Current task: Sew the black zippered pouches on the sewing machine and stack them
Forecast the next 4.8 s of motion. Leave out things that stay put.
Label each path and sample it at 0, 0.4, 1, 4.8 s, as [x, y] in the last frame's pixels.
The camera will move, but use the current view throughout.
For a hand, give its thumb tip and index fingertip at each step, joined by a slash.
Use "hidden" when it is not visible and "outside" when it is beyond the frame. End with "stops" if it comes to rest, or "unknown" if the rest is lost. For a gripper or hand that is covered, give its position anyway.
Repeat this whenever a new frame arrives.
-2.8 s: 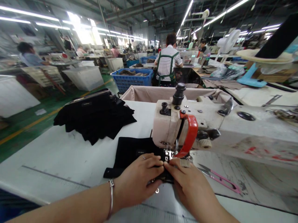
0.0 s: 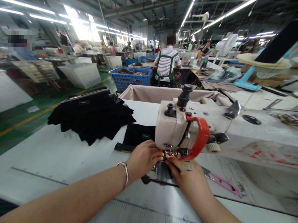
black zippered pouch: [141, 141] [140, 140] [125, 171] [44, 105]
left hand: [164, 156]/[162, 160] [164, 158]/[163, 161] [147, 202]/[142, 199] [121, 193]/[126, 183]
right hand: [171, 162]/[168, 159] [170, 162]/[167, 161] [158, 204]/[156, 208] [149, 203]/[146, 191]

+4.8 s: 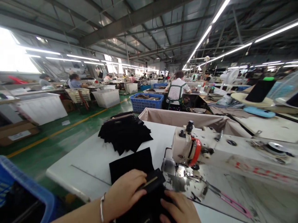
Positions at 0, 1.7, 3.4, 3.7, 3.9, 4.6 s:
black zippered pouch: [140, 183] [169, 195] hidden hidden hidden [153, 171]
left hand: [144, 196]/[148, 189] [172, 186]/[174, 178] unknown
right hand: [167, 211]/[164, 199] [182, 198]/[174, 181] unknown

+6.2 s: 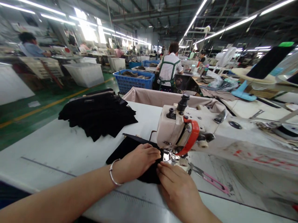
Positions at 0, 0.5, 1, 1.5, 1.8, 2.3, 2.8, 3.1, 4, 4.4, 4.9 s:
black zippered pouch: [137, 159] [137, 158] [137, 156] [136, 157] [137, 154] [140, 148] [140, 148] [140, 148] [141, 140] [142, 137] [139, 185]
left hand: [157, 160]/[164, 160] [154, 163]/[165, 161] [148, 174]/[161, 169] [154, 178]/[165, 174] [156, 174]/[165, 171] [156, 171]/[162, 170] [158, 169]/[161, 170] [158, 168]/[162, 170] unknown
right hand: [164, 179]/[155, 172] [172, 182]/[158, 174] [170, 170]/[167, 168] [163, 192]/[155, 189] [164, 188]/[156, 184] [168, 183]/[158, 174] [171, 181]/[162, 175] [170, 182]/[161, 177] [171, 174]/[163, 161] [169, 173]/[162, 159] [169, 174]/[162, 162]

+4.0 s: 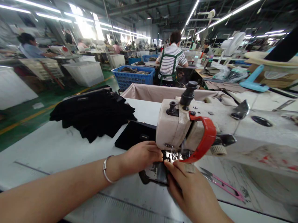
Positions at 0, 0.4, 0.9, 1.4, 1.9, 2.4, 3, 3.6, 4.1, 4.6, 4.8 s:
black zippered pouch: [141, 140] [141, 136] [138, 191] [138, 185] [138, 179] [140, 184] [141, 182] [142, 179] [141, 184] [141, 185] [142, 181]
right hand: [174, 178]/[165, 163] [172, 176]/[164, 160] [172, 177]/[164, 164] [176, 184]/[162, 173] [166, 196]/[155, 174] [167, 189]/[160, 172] [170, 194]/[159, 183] [166, 207]/[160, 201] outside outside outside

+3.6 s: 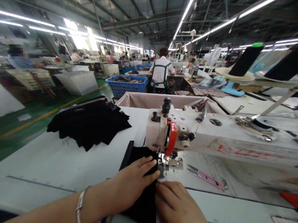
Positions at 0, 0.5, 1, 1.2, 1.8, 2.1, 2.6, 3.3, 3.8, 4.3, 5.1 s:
black zippered pouch: [137, 180] [136, 184] [136, 184] [136, 181] [139, 163] [141, 154] [143, 141] [143, 138] [135, 178] [135, 174] [133, 160]
left hand: [150, 190]/[161, 178] [143, 219]/[152, 217] outside outside [149, 197]/[155, 201] [152, 181]/[156, 183] [155, 161]/[159, 163] [153, 155]/[156, 160] [155, 176]/[160, 167] [156, 187]/[160, 174] [152, 182]/[158, 173]
right hand: [159, 202]/[153, 198] outside outside outside [162, 210]/[153, 202] [162, 191]/[153, 187] [165, 174]/[157, 165] [164, 172]/[158, 165] [167, 175]/[158, 170] [170, 180]/[156, 173] [169, 178]/[157, 166]

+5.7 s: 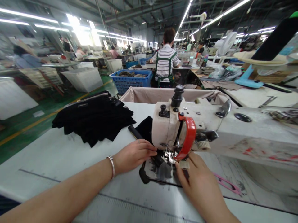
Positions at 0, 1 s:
black zippered pouch: [149, 136] [141, 141]
left hand: [153, 158]/[160, 157] [162, 159]/[162, 162]
right hand: [180, 166]/[177, 162] [173, 164]/[167, 163]

